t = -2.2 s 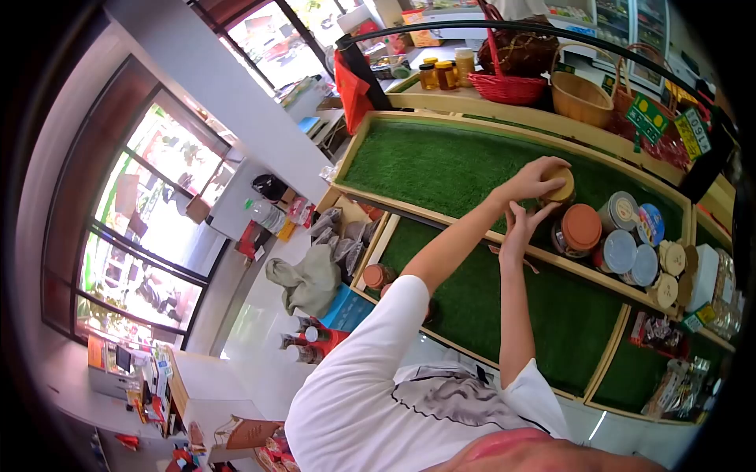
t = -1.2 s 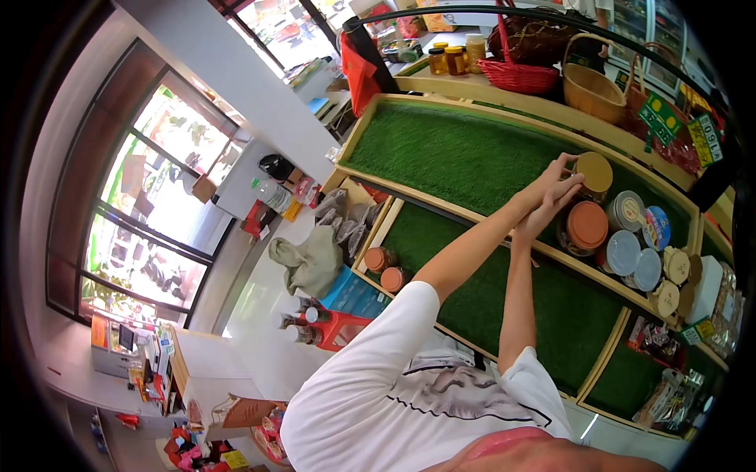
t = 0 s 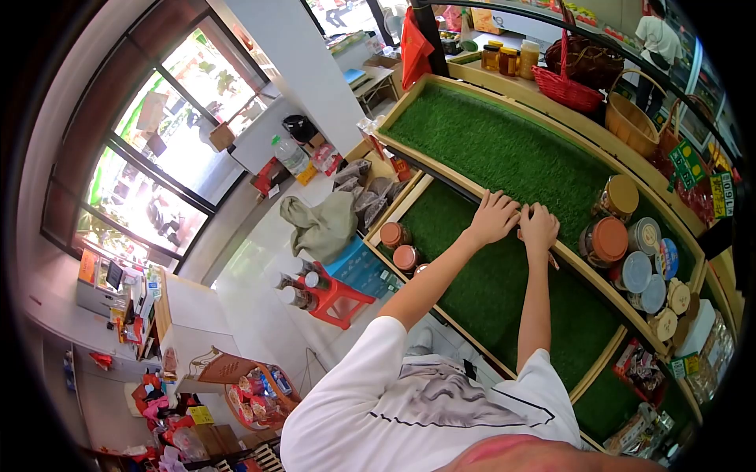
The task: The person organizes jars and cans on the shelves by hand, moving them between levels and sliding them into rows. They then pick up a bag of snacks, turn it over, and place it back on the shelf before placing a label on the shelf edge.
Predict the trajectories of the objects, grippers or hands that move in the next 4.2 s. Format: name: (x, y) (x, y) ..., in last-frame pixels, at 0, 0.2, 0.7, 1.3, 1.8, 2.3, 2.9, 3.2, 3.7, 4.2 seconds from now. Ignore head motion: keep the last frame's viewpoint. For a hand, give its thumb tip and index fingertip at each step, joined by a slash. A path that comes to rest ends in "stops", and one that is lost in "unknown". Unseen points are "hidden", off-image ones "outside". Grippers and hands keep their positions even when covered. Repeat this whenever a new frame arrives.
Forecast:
orange-lidded jar with dark contents: (422, 270) (422, 270) (422, 270) (432, 279) (436, 287) (506, 276) (570, 215) stops
left hand: (518, 218)/(517, 204) (516, 220)/(516, 204) (443, 277)/(445, 265) (422, 283)/(423, 277) (425, 281)/(426, 280) (500, 274)/(501, 257) (579, 211)/(579, 192) (576, 217)/(581, 191) (473, 236)/(473, 215) (397, 277)/(389, 270)
right hand: (527, 205)/(533, 212) (523, 208)/(531, 216) (528, 204)/(534, 214) (433, 272)/(443, 271) (442, 285)/(450, 289) (501, 289)/(515, 296) (554, 234)/(573, 237) (554, 233)/(571, 232) (477, 258)/(484, 243) (418, 263)/(420, 268)

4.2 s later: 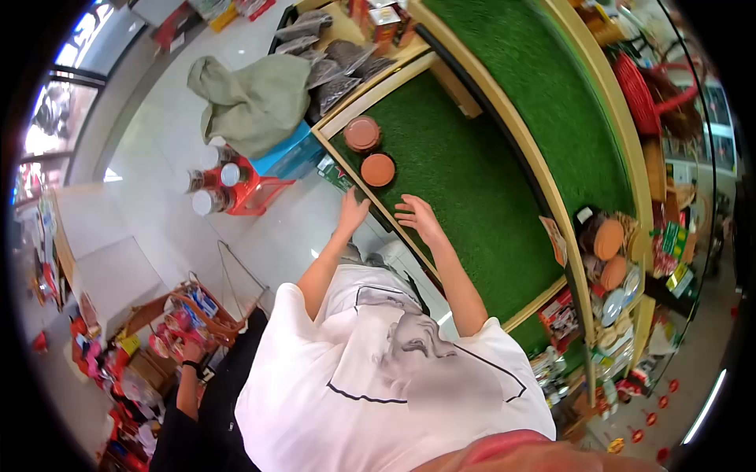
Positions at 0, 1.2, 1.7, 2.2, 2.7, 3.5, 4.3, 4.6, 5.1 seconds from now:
orange-lidded jar with dark contents: (378, 170) (494, 214) (621, 199) (626, 205) (622, 192) (624, 207) stops
orange-lidded jar with light brown contents: (363, 133) (363, 133) (363, 133) (363, 133) (363, 133) (363, 133) (358, 137) (369, 138) (507, 200)
left hand: (367, 198)/(352, 183) (483, 242)/(493, 210) (635, 200)/(639, 192) (640, 213)/(637, 214) (642, 189)/(623, 183) (362, 160)/(355, 151) (366, 126)/(357, 115) (360, 127)/(358, 122) (494, 213)/(494, 161)
right hand: (408, 197)/(403, 196) (476, 262)/(497, 251) (610, 215)/(607, 207) (634, 204)/(620, 202) (587, 186)/(589, 176) (558, 157)/(563, 156) (368, 130)/(381, 125) (362, 140)/(379, 129) (473, 242)/(521, 227)

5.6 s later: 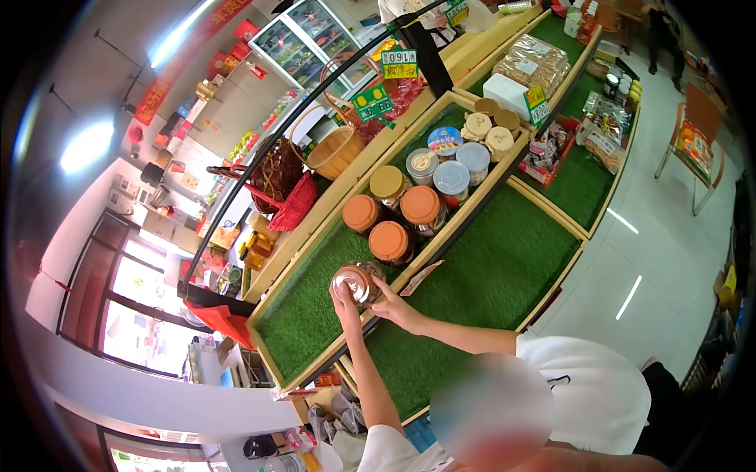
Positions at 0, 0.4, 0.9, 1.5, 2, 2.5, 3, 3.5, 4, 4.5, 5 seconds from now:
left hand: (340, 284)/(338, 279) (342, 272)/(342, 269) (349, 296)/(350, 303) (353, 296)/(354, 305) stops
right hand: (373, 306)/(372, 279) (385, 302)/(378, 273) (395, 293)/(386, 286) (392, 292)/(393, 288) (393, 292)/(388, 287) (431, 274)/(427, 268) (423, 276)/(423, 270) (416, 271)/(422, 268) (419, 273)/(425, 270) stops

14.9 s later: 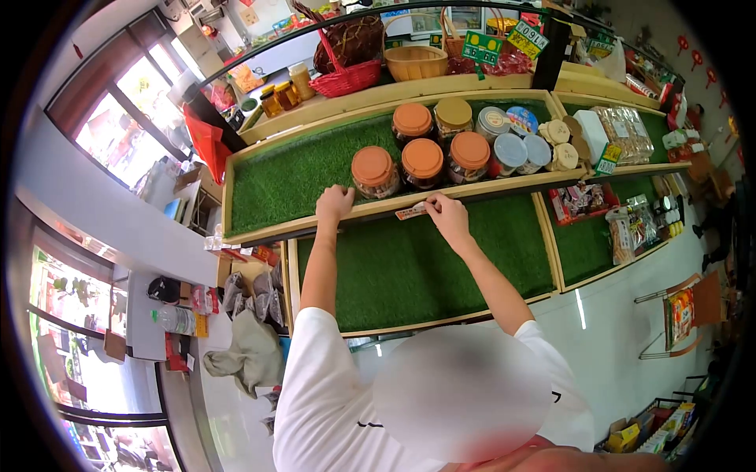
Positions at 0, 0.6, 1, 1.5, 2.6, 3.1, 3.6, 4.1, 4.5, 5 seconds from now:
right hand: (426, 204)/(432, 203) (427, 212)/(430, 211) (426, 208)/(429, 206) (424, 209)/(428, 209) (428, 212)/(432, 211) (425, 217)/(430, 215) (424, 221)/(428, 218) (431, 216)/(434, 206) (458, 199)/(467, 182) (459, 208)/(464, 187)

